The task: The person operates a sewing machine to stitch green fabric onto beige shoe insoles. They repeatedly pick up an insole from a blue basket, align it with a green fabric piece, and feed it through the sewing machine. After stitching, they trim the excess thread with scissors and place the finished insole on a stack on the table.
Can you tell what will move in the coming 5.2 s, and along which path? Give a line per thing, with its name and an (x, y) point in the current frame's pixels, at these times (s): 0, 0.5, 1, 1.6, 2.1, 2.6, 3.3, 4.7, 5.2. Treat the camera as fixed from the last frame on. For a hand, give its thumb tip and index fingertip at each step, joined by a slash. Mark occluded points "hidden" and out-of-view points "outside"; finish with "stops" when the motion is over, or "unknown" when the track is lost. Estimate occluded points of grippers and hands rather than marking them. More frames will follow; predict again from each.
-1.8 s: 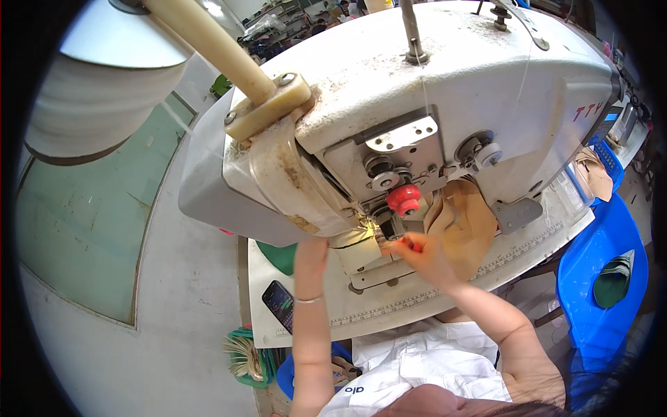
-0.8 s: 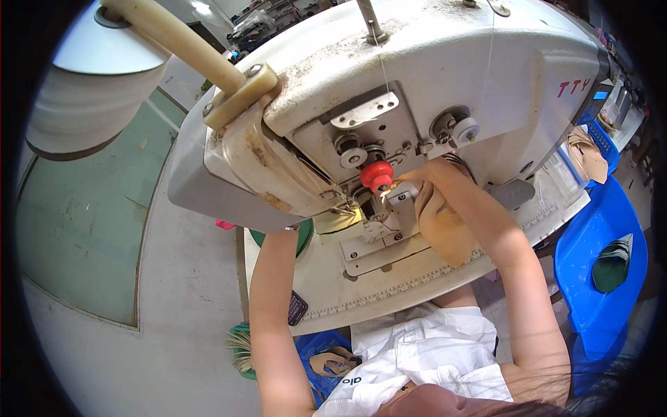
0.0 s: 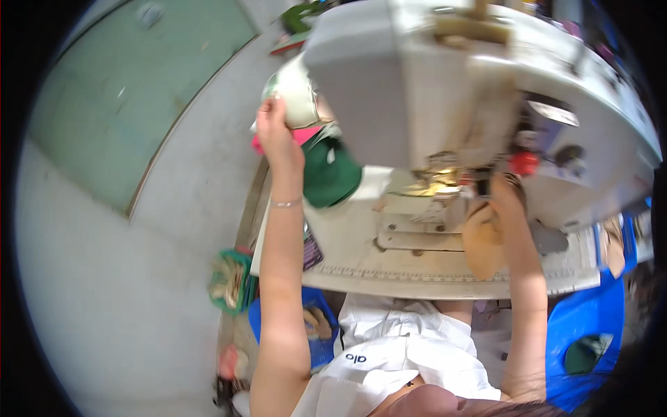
red thread snips: (461, 200) (471, 217) (450, 226) (443, 235) (444, 226) (436, 242) (436, 253) (442, 219) (443, 218)
stitched cream and beige shoe upper: (295, 94) (255, 334) hidden hidden hidden hidden hidden hidden hidden
stitched cream and beige shoe upper: (415, 188) (415, 188) (415, 188) (394, 228) (392, 225) (388, 224) (390, 231) (392, 224) (392, 218)
left hand: (275, 108)/(275, 101) (248, 328)/(242, 326) (326, 246)/(324, 222) (404, 203)/(406, 202) (401, 206)/(398, 199) (402, 215)/(402, 209) (405, 228)/(405, 224) (393, 202)/(394, 202) (391, 203)/(394, 195)
right hand: (468, 170)/(467, 170) (474, 196)/(465, 206) (436, 223)/(428, 217) (420, 229)/(414, 239) (420, 223)/(417, 230) (412, 236)/(409, 241) (411, 249)/(408, 251) (421, 215)/(421, 219) (421, 217)/(420, 229)

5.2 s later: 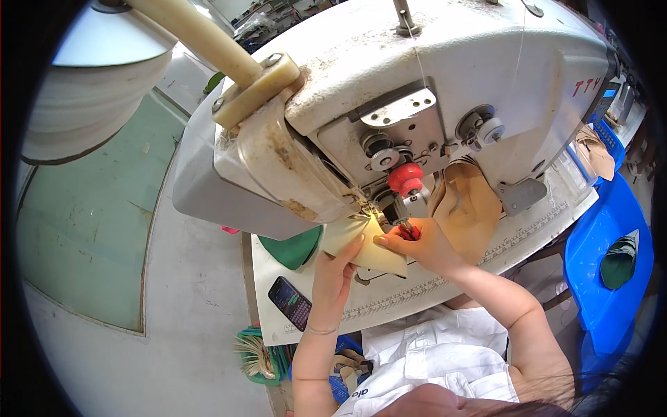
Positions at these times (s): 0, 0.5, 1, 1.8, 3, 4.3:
red thread snips: (407, 230) (410, 226) (413, 225) (411, 226) (405, 266) (473, 178)
stitched cream and beige shoe upper: (365, 246) (373, 244) (375, 242) (371, 246) (362, 249) (352, 224)
left hand: (352, 237)/(354, 227) (359, 236)/(369, 231) (353, 225)/(363, 222) (356, 225)/(360, 221) (363, 240)/(366, 235) (328, 196)/(323, 194)
right hand: (383, 239)/(390, 248) (386, 238)/(404, 244) (389, 235)/(397, 244) (389, 236)/(394, 243) (381, 268)/(386, 274) (470, 160)/(468, 164)

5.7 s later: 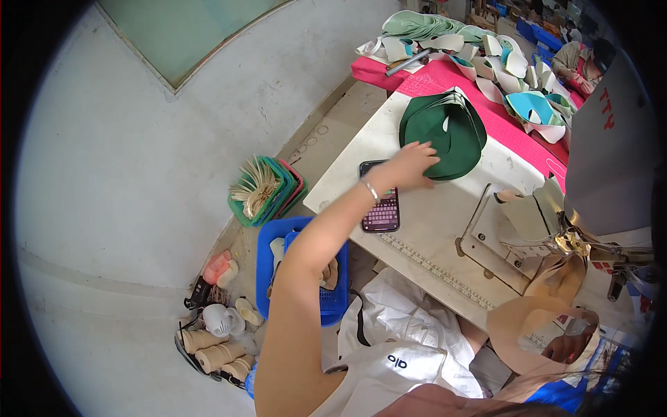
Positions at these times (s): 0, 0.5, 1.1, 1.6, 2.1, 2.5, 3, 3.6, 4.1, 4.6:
red thread snips: hidden hidden (457, 216) (475, 246) (488, 284) (483, 276) (482, 242) (521, 297) (498, 301) (491, 309)
beige shoe lining piece: (526, 332) (520, 350) (440, 261) (442, 257) (438, 271) (438, 271) (440, 272) (461, 241) (467, 245) (466, 243)
green shoe upper piece with cream backing: (445, 138) (445, 141) (423, 242) (451, 266) (446, 276) (453, 279) (457, 278) (500, 230) (510, 262) (513, 265)
left hand: (435, 181)/(440, 161) (454, 164)/(458, 159) (433, 324)/(461, 300) (434, 270)/(439, 242) (423, 267)/(416, 235) (433, 245)/(438, 214) (465, 222)/(473, 199) (454, 255)/(463, 220) (457, 285)/(466, 242) (459, 264)/(464, 238)
right hand: (582, 358)/(578, 357) (563, 348)/(556, 353) (448, 216)/(448, 222) (467, 240)/(474, 221) (480, 277)/(486, 265) (476, 275)/(484, 259) (477, 244)/(484, 224) (484, 299)/(515, 258) (479, 297)/(484, 285) (477, 304)/(482, 292)

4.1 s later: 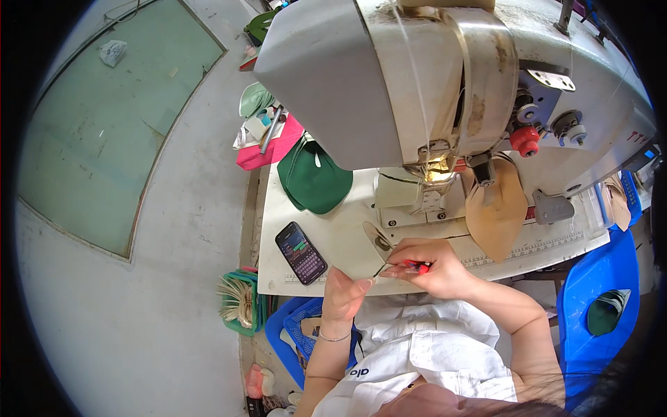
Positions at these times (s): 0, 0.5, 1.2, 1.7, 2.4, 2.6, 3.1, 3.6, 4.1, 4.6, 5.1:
red thread snips: (415, 267) (418, 276) (456, 256) (453, 215) (445, 213) (468, 201) (454, 165) (435, 160) (442, 155) (449, 156) (476, 159)
stitched cream and beige shoe upper: (397, 189) (397, 189) (397, 189) hidden hidden hidden hidden hidden hidden hidden (308, 99)
beige shoe lining piece: (379, 240) (380, 238) hidden hidden hidden hidden hidden hidden hidden hidden (384, 199)
green shoe upper piece with cream backing: (354, 246) (362, 245) (394, 227) (420, 209) (407, 200) (403, 187) stops
left hand: (368, 281)/(360, 244) (355, 267)/(357, 243) (397, 226)/(393, 215) (401, 181)/(400, 177) (388, 170)/(382, 157) (358, 153)/(353, 138) (341, 108)/(333, 97) (328, 196)/(322, 183) (328, 206)/(323, 196) (345, 134)/(337, 130) (307, 107)/(299, 108)
right hand: (391, 277)/(391, 265) (402, 282)/(395, 271) (433, 259)/(435, 256) (432, 214)/(431, 215) (426, 208)/(421, 210) (454, 188)/(441, 199) (447, 161)/(442, 163) (426, 157)/(431, 150) (436, 157)/(442, 156) (443, 151)/(447, 152) (468, 157)/(470, 161)

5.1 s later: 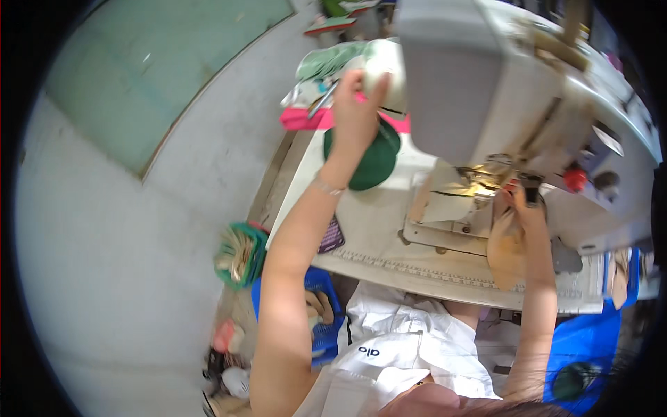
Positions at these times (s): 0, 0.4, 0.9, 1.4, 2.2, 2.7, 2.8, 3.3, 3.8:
red thread snips: (512, 189) (473, 261) (441, 267) (485, 255) (484, 232) (484, 237) (480, 236) (472, 236) (463, 253)
stitched cream and beige shoe upper: (384, 78) (249, 298) (282, 309) hidden hidden hidden hidden hidden hidden
green shoe upper piece with cream backing: (449, 196) (449, 196) (449, 196) (449, 196) (444, 221) (440, 215) (440, 214) (434, 217) (434, 218)
left hand: (381, 85)/(372, 83) (244, 292)/(242, 293) (295, 320)/(286, 315) (380, 262)/(383, 228) (444, 194)/(445, 195) (448, 202)/(443, 195) (447, 202)/(442, 196) (447, 192)/(444, 189) (440, 216)/(439, 215)
right hand: (505, 184)/(505, 188) (471, 248)/(464, 256) (432, 262)/(427, 268) (471, 245)/(465, 242) (465, 220)/(454, 227) (460, 227)/(453, 231) (459, 227)/(451, 231) (452, 226)/(444, 233) (444, 245)/(437, 245)

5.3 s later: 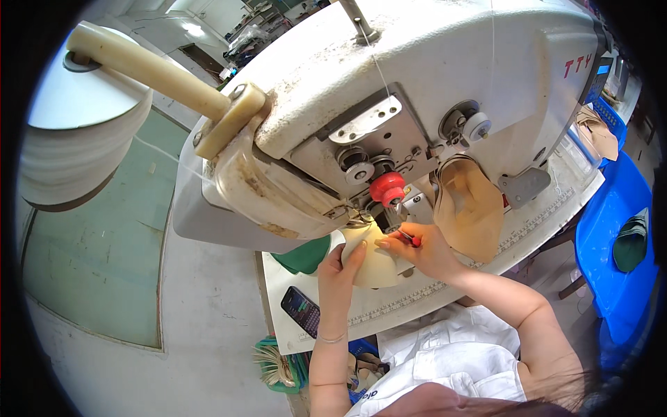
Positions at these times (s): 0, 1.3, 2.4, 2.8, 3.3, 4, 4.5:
red thread snips: (411, 239) (411, 231) (415, 228) (416, 237) (417, 262) (410, 270) (408, 244)
green shoe upper piece with cream backing: (370, 256) (368, 252) (372, 245) (377, 254) (370, 259) (364, 252) (364, 242)
left hand: (363, 248)/(361, 242) (369, 248)/(370, 239) (354, 233)/(361, 226) (366, 244)/(365, 234) (372, 250)/(370, 240) (364, 238)/(364, 230) (347, 222)/(339, 210)
right hand: (385, 245)/(389, 244) (389, 246)/(400, 252) (389, 239)/(402, 249) (390, 246)/(397, 251) (393, 270)/(397, 277) (384, 274)/(391, 278) (383, 249)/(386, 252)

